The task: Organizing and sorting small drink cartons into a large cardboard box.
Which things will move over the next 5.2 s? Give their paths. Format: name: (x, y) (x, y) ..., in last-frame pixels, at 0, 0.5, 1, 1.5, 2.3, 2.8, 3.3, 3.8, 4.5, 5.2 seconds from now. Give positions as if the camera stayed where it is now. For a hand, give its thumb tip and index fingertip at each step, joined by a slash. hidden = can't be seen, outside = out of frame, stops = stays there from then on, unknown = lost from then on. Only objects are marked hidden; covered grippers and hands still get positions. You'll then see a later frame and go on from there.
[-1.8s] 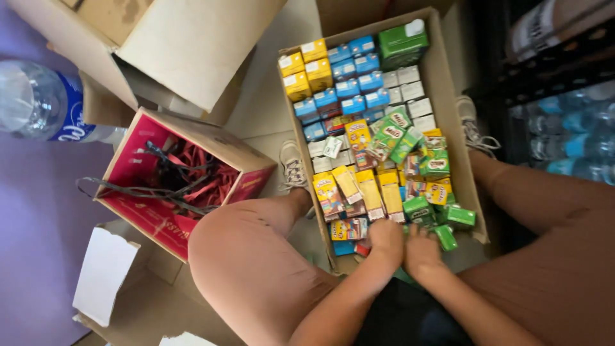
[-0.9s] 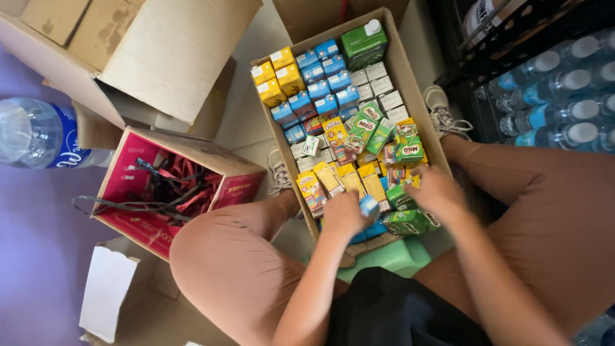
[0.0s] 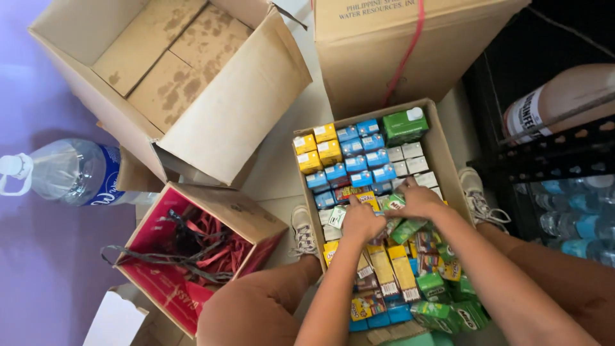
small blue drink carton: hidden hidden hidden (341, 191) (316, 186) stops
small green Milo carton: (390, 204) (394, 214) (384, 226) (381, 206) (376, 223) (402, 180) (395, 135) (389, 138) stops
small green Milo carton: (403, 190) (403, 190) (403, 190) (403, 190) (403, 190) (403, 190) (403, 190) (390, 189) (413, 150) (409, 128)
yellow Chuckie carton: (366, 204) (369, 217) (364, 215) (359, 209) stops
left hand: (383, 212)/(366, 213) (379, 220)/(368, 210) (381, 251)/(370, 237) (347, 204)/(336, 189) (319, 189)/(316, 181) (360, 212)/(348, 201) (349, 211)/(339, 190) (358, 211)/(346, 192) (385, 234)/(384, 220) (383, 232)/(381, 222)
right hand: (387, 216)/(396, 184) (390, 232)/(398, 199) (394, 230)/(391, 204) (379, 222)/(383, 194) (372, 236)/(375, 203) (405, 190)/(408, 169) (401, 150)/(393, 129) (406, 196)/(401, 174) (414, 140)/(416, 150) (409, 143)/(408, 128)

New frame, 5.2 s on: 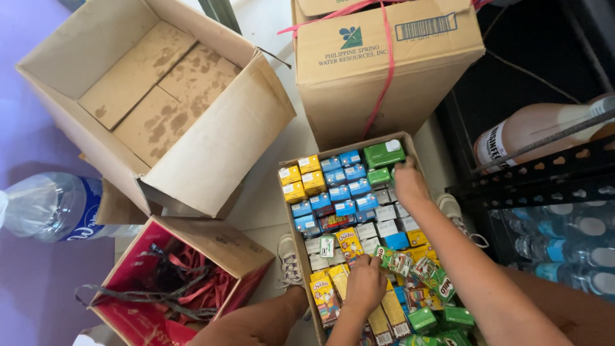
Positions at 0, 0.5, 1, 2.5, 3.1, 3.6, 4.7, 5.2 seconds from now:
small green Milo carton: (400, 170) (412, 181) stops
small green Milo carton: (393, 260) (394, 266) (401, 254) (398, 200) stops
small green Milo carton: (437, 280) (437, 280) hidden (429, 234) (410, 199) (411, 198) (426, 196) (426, 196)
small green Milo carton: (423, 320) (423, 320) (423, 320) (423, 320) (423, 320) (423, 320) (432, 320) (419, 222)
small green Milo carton: (458, 316) (458, 316) (458, 316) (458, 316) (458, 316) (458, 316) (464, 318) (451, 221)
left hand: (380, 275)/(379, 264) (382, 282)/(384, 257) (383, 260)/(367, 237) (378, 222)/(373, 206) (367, 266)/(363, 259) (372, 275)/(370, 265) (433, 333)/(432, 305) (412, 232)/(415, 211)
right hand: (400, 182)/(399, 168) (407, 221)/(408, 194) (405, 268)/(401, 239) (416, 231)/(437, 225) (419, 218)/(408, 211) (421, 199)/(413, 189) (480, 304)/(476, 297) (465, 225)/(448, 199)

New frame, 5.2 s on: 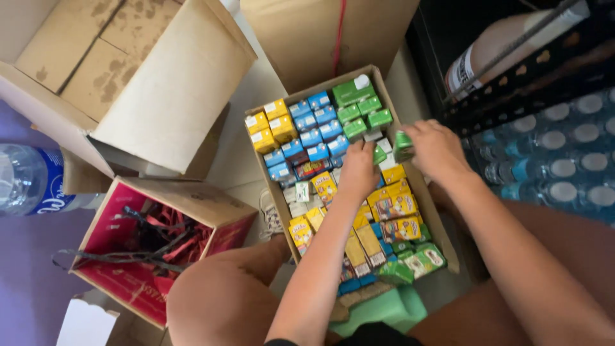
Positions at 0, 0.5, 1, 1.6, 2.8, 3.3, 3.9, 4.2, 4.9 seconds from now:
small green Milo carton: (378, 154) (363, 142) (367, 146) (366, 150) (366, 155) (374, 149) stops
small green Milo carton: (404, 145) (380, 140) (381, 142) (383, 140) (383, 145) (391, 139) (398, 138) stops
left hand: (373, 165)/(375, 144) (367, 159)/(367, 145) (362, 154)/(357, 131) (361, 156)/(363, 133) (359, 163)/(352, 132) (348, 161)/(341, 140) (351, 159)/(349, 142) (343, 192)/(336, 181) (342, 235)/(319, 210)
right hand: (421, 153)/(405, 129) (392, 150)/(381, 132) (390, 143)/(386, 133) (398, 142)/(396, 132) (394, 146)/(383, 129) (399, 142)/(391, 125) (397, 209)/(404, 191) (380, 223)/(384, 211) (382, 239)/(384, 211)

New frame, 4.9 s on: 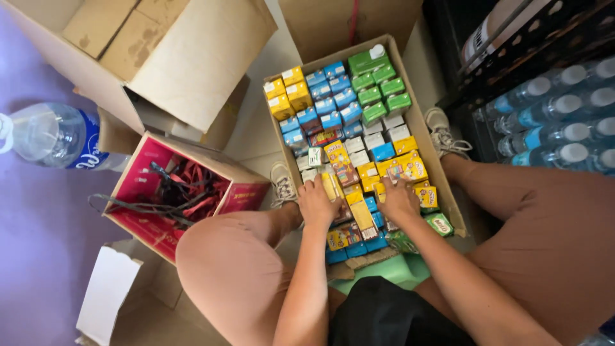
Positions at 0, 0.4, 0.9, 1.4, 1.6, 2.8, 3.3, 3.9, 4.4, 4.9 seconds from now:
small green Milo carton: (403, 241) (403, 241) (403, 241) (416, 243) (408, 227) (389, 130) (383, 126) stops
small green Milo carton: (437, 226) (437, 226) (430, 235) (425, 229) (413, 211) (409, 107) (403, 113) stops
small green Milo carton: (315, 157) (315, 157) (315, 157) (315, 157) (315, 157) (315, 157) (310, 144) (371, 139) (402, 157) (390, 133)
left hand: (340, 198)/(319, 172) (322, 194)/(309, 177) (377, 239)/(374, 236) (411, 246)/(415, 226) (404, 238)/(406, 215) (380, 141)/(367, 110) (323, 152)/(311, 136) (369, 145)/(353, 136) (387, 178)/(375, 162) (375, 185)/(372, 179)
right hand: (380, 206)/(385, 180) (410, 185)/(420, 166) (432, 223)/(433, 213) (426, 211)/(429, 208) (422, 212)/(429, 193) (406, 123)/(395, 106) (388, 173)/(395, 150) (392, 159)/(383, 159) (392, 159)/(408, 151) (377, 142)/(402, 124)

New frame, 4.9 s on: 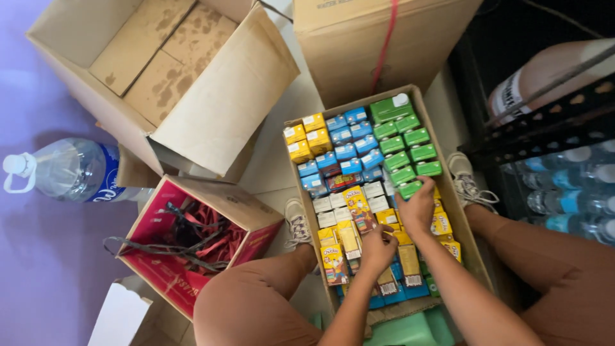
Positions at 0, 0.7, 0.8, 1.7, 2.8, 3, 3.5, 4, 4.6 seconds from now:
left hand: (394, 238)/(391, 231) (394, 213)/(387, 205) (387, 205)/(381, 197) (405, 182)/(378, 168) (403, 192)/(380, 181) (403, 194)/(382, 179) (400, 190)/(374, 185) (353, 217)/(345, 209) (371, 210)/(361, 188)
right hand: (395, 193)/(421, 176) (390, 192)/(416, 170) (391, 192)/(418, 171) (407, 190)/(419, 193) (400, 192)/(417, 190) (401, 192)/(417, 190) (401, 202)/(426, 188) (417, 196)/(433, 174) (398, 203)/(425, 171)

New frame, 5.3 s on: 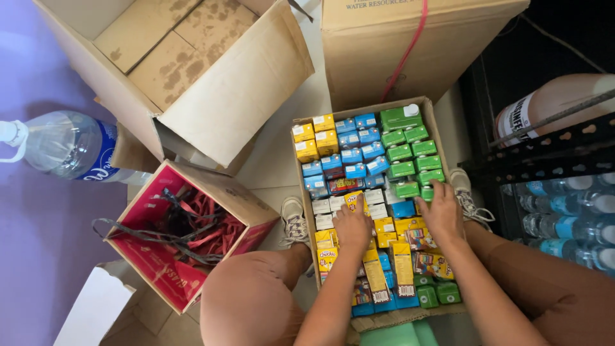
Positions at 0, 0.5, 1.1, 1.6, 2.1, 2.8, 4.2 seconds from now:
yellow Chuckie carton: (356, 206) (355, 210) (355, 210) (353, 199) (396, 196) (402, 195) (314, 184)
left hand: (367, 219)/(358, 195) (412, 215)/(403, 192) (397, 209)/(392, 191) (371, 203)/(350, 185) (407, 207)/(382, 178) (407, 210)/(395, 180) (312, 190)/(308, 175)
right hand: (417, 198)/(434, 180) (423, 203)/(428, 187) (406, 212)/(412, 196) (398, 212)/(403, 186) (410, 211)/(407, 185) (408, 215)/(414, 184) (394, 210)/(402, 180)

